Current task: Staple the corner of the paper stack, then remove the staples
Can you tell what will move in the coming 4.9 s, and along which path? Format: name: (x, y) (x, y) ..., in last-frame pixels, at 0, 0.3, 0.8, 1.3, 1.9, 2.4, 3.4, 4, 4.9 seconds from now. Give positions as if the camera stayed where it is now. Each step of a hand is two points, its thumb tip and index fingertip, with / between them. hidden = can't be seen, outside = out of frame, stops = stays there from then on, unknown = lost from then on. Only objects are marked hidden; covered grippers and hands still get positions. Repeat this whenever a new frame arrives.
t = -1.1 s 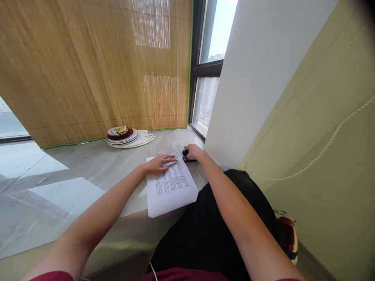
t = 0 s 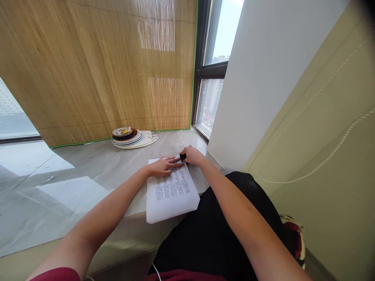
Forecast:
black stapler: (184, 158) (183, 158) (189, 157) (168, 158) (190, 161) (179, 160) (179, 160) (177, 159) (180, 161)
printed paper stack: (172, 190) (172, 189) (171, 189) (173, 187) (188, 177) (183, 179) (172, 183) (172, 183) (175, 183)
left hand: (170, 171)/(183, 165) (171, 171)/(183, 165) (171, 171)/(183, 165) (159, 153)/(166, 152) (159, 154)/(164, 154) (153, 151)/(159, 150) (155, 153)/(159, 153) (169, 167)/(170, 161) (163, 148)/(168, 154)
right hand: (186, 160)/(182, 159) (186, 160)/(182, 159) (190, 160)/(185, 155) (181, 162)/(180, 159) (195, 159)/(194, 155) unknown

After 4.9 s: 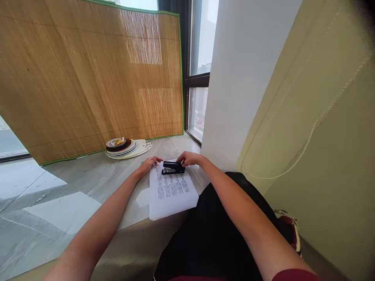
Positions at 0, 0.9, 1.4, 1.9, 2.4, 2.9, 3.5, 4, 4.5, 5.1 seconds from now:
black stapler: (173, 167) (170, 168) (167, 159) (165, 159) (172, 166) (173, 171) (173, 171) (173, 171) (173, 171) (169, 163)
left hand: (158, 156)/(163, 161) (155, 155)/(159, 158) (152, 152)/(161, 156) (155, 155)/(159, 158) (155, 162)/(158, 153) (159, 158)/(158, 151) (157, 155)/(158, 152) (145, 164)/(147, 164) (152, 158)/(152, 157) (158, 156)/(159, 154)
right hand: (185, 167)/(175, 165) (171, 173)/(170, 167) (169, 161)/(167, 158) (166, 158)/(165, 158) (175, 170)/(168, 166) (161, 164)/(162, 159) (164, 158)/(163, 158) (185, 158)/(183, 158) (179, 149)/(176, 148) (169, 168)/(169, 162)

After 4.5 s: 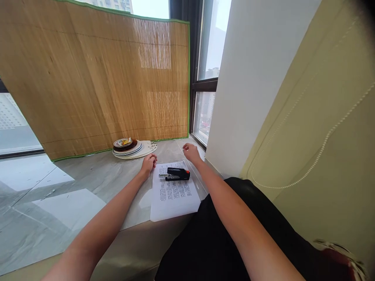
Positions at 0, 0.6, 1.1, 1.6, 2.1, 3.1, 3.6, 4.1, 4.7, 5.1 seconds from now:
black stapler: (178, 174) (174, 165) (178, 166) (178, 167) (179, 166) (176, 168) (193, 161) (186, 166) (184, 165) (182, 167)
printed paper stack: (174, 191) (174, 191) (174, 191) (174, 191) (174, 191) (174, 191) (175, 192) (170, 195) (170, 198) (169, 198)
left hand: (157, 160)/(157, 158) (163, 157)/(164, 156) (171, 167)/(171, 166) (174, 171)/(174, 169) (174, 171)/(174, 169) (174, 167)/(171, 165) (176, 181)/(180, 172) (177, 183)/(183, 173) stops
right hand: (184, 152)/(181, 150) (173, 170)/(173, 165) (180, 168)/(178, 165) (180, 169)/(178, 166) (181, 168)/(180, 165) (177, 170)/(175, 166) (196, 163)/(193, 159) (187, 168)/(184, 164) (184, 168)/(181, 164) (182, 168)/(180, 168)

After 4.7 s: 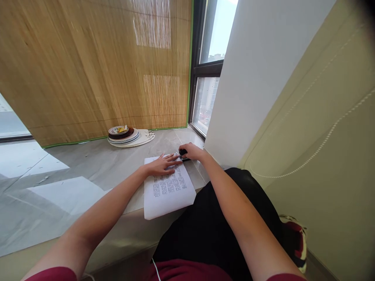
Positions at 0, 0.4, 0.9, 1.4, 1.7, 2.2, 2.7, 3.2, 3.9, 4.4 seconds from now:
black stapler: (184, 154) (182, 155) (181, 156) (187, 155) (188, 153) (176, 146) (182, 160) (168, 161) stops
printed paper stack: (169, 186) (168, 186) (169, 186) (170, 186) (172, 185) (174, 181) (174, 181) (174, 181) (162, 185) (174, 180)
left hand: (175, 172)/(183, 163) (175, 173)/(182, 163) (175, 173)/(182, 163) (175, 172)/(181, 163) (175, 172)/(181, 162) (159, 147)/(163, 146) (154, 148)/(157, 149) (150, 146)/(153, 146) (138, 143)/(141, 143) (163, 155)/(165, 156)
right hand: (183, 157)/(179, 153) (180, 157)/(179, 157) (179, 157)/(179, 157) (179, 158)/(177, 158) (187, 156)/(184, 152) (178, 153)/(179, 149) (177, 163)/(180, 161) (172, 152)/(174, 148) (162, 160)/(154, 160) (174, 150)/(179, 155)

